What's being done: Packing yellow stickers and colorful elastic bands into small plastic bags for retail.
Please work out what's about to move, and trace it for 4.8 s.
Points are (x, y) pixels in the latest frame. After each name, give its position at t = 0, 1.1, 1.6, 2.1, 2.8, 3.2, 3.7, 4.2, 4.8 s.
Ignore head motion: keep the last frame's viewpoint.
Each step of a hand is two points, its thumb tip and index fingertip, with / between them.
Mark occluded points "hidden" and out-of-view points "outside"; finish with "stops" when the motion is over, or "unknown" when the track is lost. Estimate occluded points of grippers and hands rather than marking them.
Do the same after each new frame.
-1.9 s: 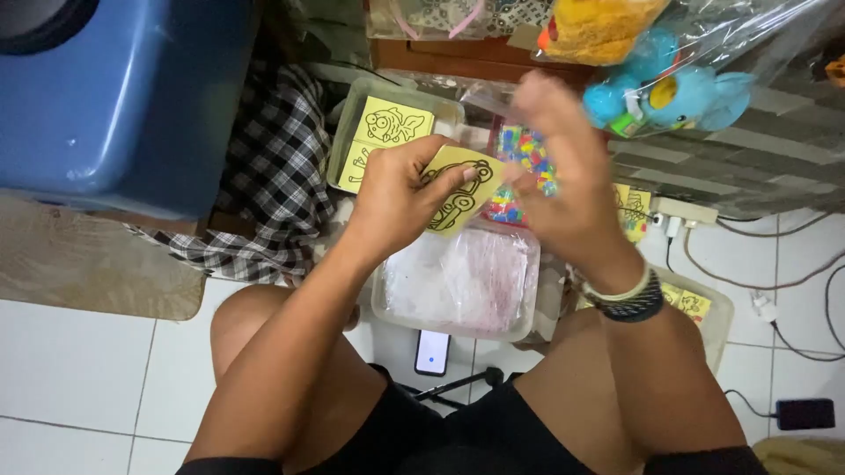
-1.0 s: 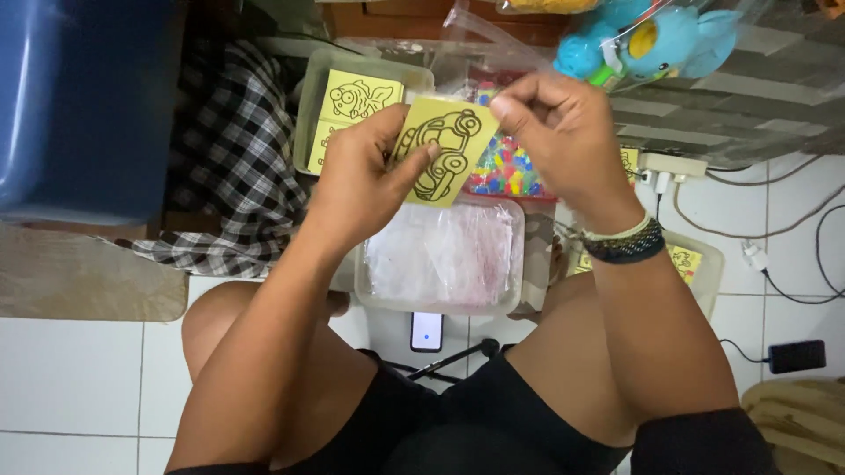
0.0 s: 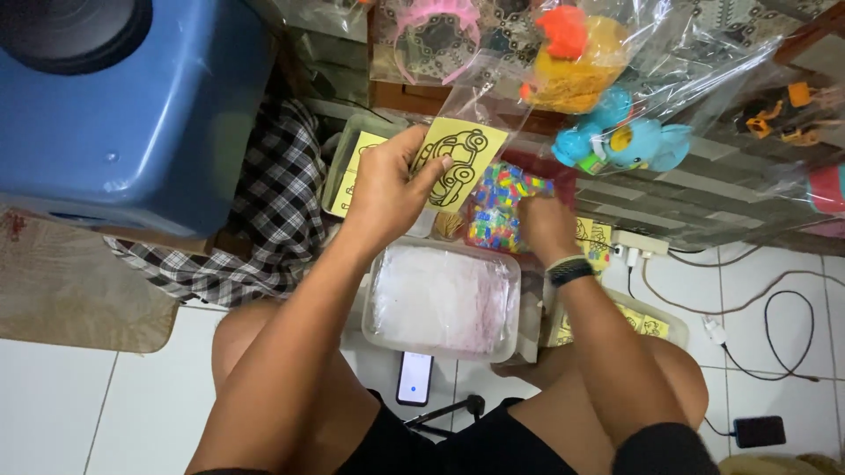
yellow card with car drawing: (456, 162) (459, 176) (481, 189) (479, 196) (485, 198) (475, 190) (418, 152) (406, 152) (457, 172)
small clear plastic bag: (471, 135) (470, 150) (513, 174) (508, 179) (505, 178) (488, 176) (423, 119) (409, 118) (473, 153)
small packet of colorful bands: hidden (577, 173) (520, 208) (554, 165) (506, 190) (493, 207) (438, 170) (423, 172) (459, 191)
left hand: (446, 165)/(447, 153) (447, 177)/(445, 161) (459, 196)/(466, 172) (461, 199)/(463, 182) (478, 199)/(477, 192) (462, 182)/(468, 165) (401, 140)/(405, 132) (389, 141)/(396, 125) (438, 167)/(438, 153)
right hand: (526, 216)/(520, 214) (593, 169)/(589, 162) (540, 209)/(538, 203) (565, 164)/(570, 161) (584, 157)/(632, 107) (538, 170)/(532, 156) (470, 238)/(467, 233) (468, 234)/(469, 234) (595, 151)/(616, 150)

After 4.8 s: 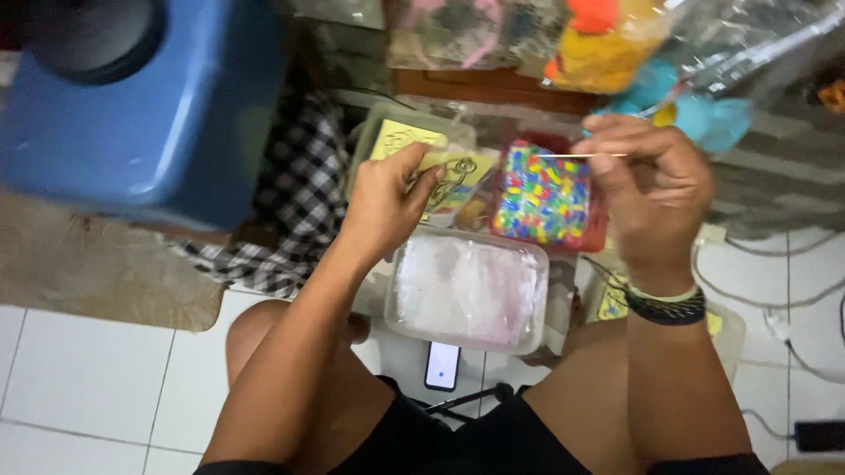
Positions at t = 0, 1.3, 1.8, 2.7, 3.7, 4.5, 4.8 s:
yellow card with car drawing: (453, 181) (480, 201) (497, 211) (475, 188) (481, 202) (489, 178) (490, 174)
small clear plastic bag: (469, 161) (490, 176) (499, 189) (480, 163) (483, 199) (492, 178) (493, 174)
small packet of colorful bands: (456, 201) (495, 220) (529, 222) (493, 204) (502, 226) (512, 199) (518, 194)
left hand: (433, 177)/(433, 163) (469, 192)/(474, 180) (474, 187)/(453, 115) (453, 174)/(469, 145) (465, 184)/(458, 173) (458, 176)/(453, 182) (458, 179)/(448, 186)
right hand: (592, 156)/(613, 155) (532, 178)/(529, 142) (530, 166)/(518, 181) (527, 169)/(555, 102) (514, 169)/(519, 171) (519, 163)/(525, 168) (522, 157)/(528, 164)

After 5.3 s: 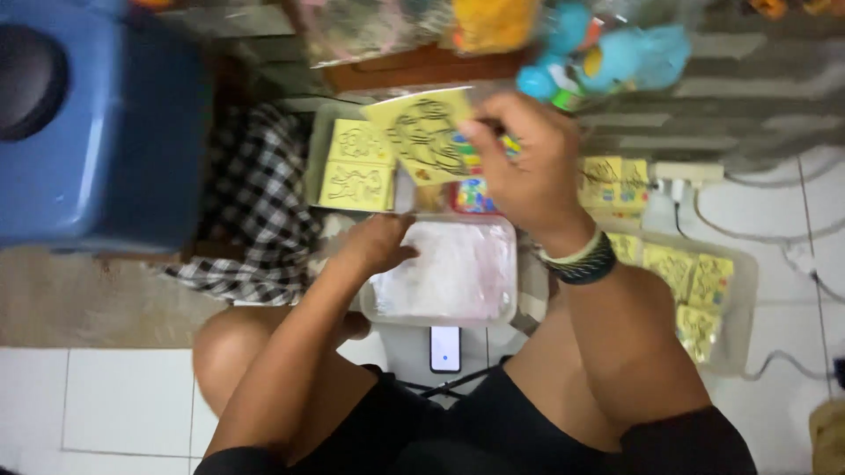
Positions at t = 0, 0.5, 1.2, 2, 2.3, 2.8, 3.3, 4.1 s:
yellow card with car drawing: (428, 136) (691, 165) (736, 324) (719, 305) hidden hidden hidden hidden
small clear plastic bag: (430, 136) (691, 165) (738, 325) (719, 305) hidden hidden hidden hidden
small packet of colorful bands: (467, 149) (638, 269) (740, 342) hidden hidden hidden hidden hidden
small clear plastic bag: hidden hidden hidden hidden hidden (408, 218) (395, 199) (395, 187)
left hand: (411, 254)/(410, 224) (407, 259)/(400, 245) (403, 264)/(408, 243) (390, 250)/(391, 245) (393, 238)/(395, 236) (391, 232)/(390, 232) (358, 200)/(362, 194) (394, 185)/(383, 193)
right hand: (454, 121)/(468, 122) (523, 120)/(589, 83) (762, 336)/(767, 336) (612, 303)/(604, 294) (601, 245)/(599, 198) (429, 241)/(423, 211) (432, 192)/(427, 190) (424, 178)/(425, 151)

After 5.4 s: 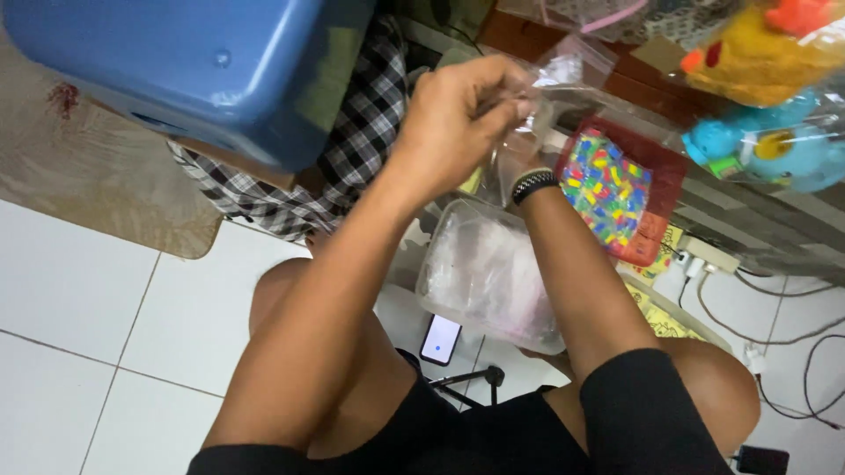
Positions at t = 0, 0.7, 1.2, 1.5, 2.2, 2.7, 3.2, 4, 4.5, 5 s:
yellow card with fish drawing: hidden hidden hidden hidden (791, 164) (779, 144) (733, 132) (793, 118) (740, 117) (657, 169)
small clear plastic bag: (544, 106) (535, 93) (554, 107) (540, 91) (596, 159) (616, 215) (594, 213) (615, 206) (603, 208) (599, 214)
left hand: (516, 110)/(525, 97) (511, 99)/(519, 87) (533, 111)/(547, 96) (505, 100)/(526, 76) (590, 159)/(594, 149) (611, 213)/(633, 195) (587, 199)/(603, 183) (602, 207)/(623, 193) (596, 205)/(610, 192) (599, 207)/(600, 196)
right hand: (481, 141)/(483, 136) (490, 165)/(485, 145) (505, 132)/(489, 94) (528, 131)/(500, 80) (773, 188)/(800, 174) (761, 176)/(788, 158) (724, 172)/(776, 140) (745, 168)/outside (708, 173)/outside (691, 180)/(735, 129)

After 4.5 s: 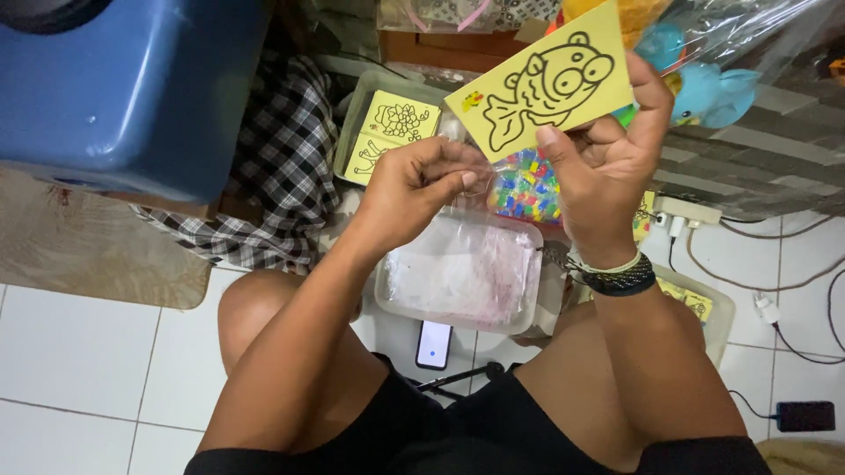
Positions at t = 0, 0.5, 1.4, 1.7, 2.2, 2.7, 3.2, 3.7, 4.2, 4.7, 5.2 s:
yellow card with fish drawing: (544, 83) (496, 138) (461, 192) (470, 167) (403, 98) (403, 103) (402, 99) (394, 102) (400, 106) (401, 109) (410, 111)
small clear plastic bag: (475, 182) (475, 188) (471, 171) (482, 147) (409, 77) (410, 84) (410, 80) (401, 72) (405, 67) (411, 71) (420, 77)
left hand: (469, 181)/(478, 167) (473, 182)/(475, 173) (477, 181)/(477, 158) (464, 184)/(465, 175) (401, 113)/(400, 100) (397, 118)/(395, 100) (395, 115)/(391, 91) (390, 117)/(388, 101) (402, 119)/(398, 115) (400, 121)/(395, 105) (412, 126)/(407, 114)
right hand: (549, 135)/(629, 61) (532, 143)/(545, 93) (490, 171)/(491, 151) (513, 156)/(515, 136) (505, 166)/(503, 152) (467, 192)/(462, 184) (483, 207)/(460, 198) (474, 206)/(473, 206) (465, 199)/(458, 198) (486, 174)/(484, 174) (481, 195)/(485, 175)

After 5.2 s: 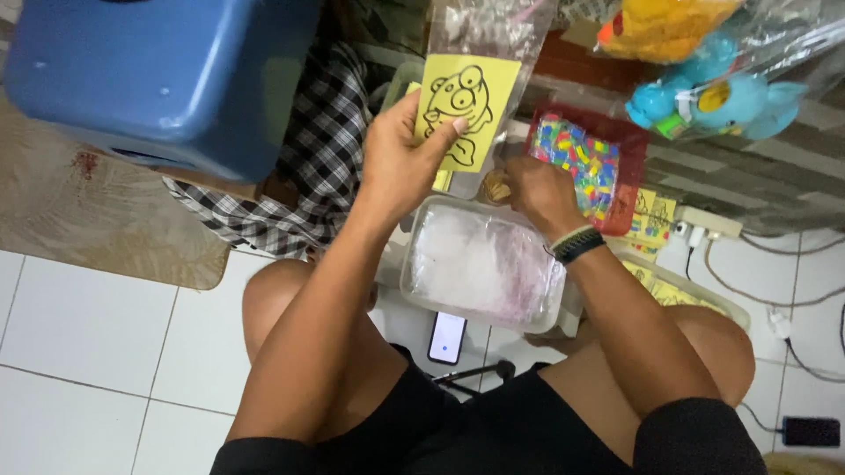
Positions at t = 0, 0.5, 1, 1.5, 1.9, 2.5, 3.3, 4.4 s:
yellow card with fish drawing: (462, 111) (465, 107) (470, 106) (500, 132) (534, 169) (535, 178) (517, 178) (508, 170)
small clear plastic bag: (475, 77) (473, 90) (480, 89) (527, 101) (565, 147) (552, 159) (533, 150) (519, 140)
left hand: (464, 126)/(457, 113) (460, 123)/(459, 104) (460, 124)/(460, 103) (480, 150)/(481, 129) (512, 178)/(518, 158) (513, 191)/(515, 178) (518, 175)/(516, 171) (499, 146)/(521, 116)
right hand: (507, 197)/(512, 178) (506, 193)/(490, 181) (513, 176)/(519, 169) (659, 120)/(669, 122) (653, 128)/(657, 128) (579, 160)/(585, 159) (562, 148)/(564, 121) (569, 126)/(605, 61)

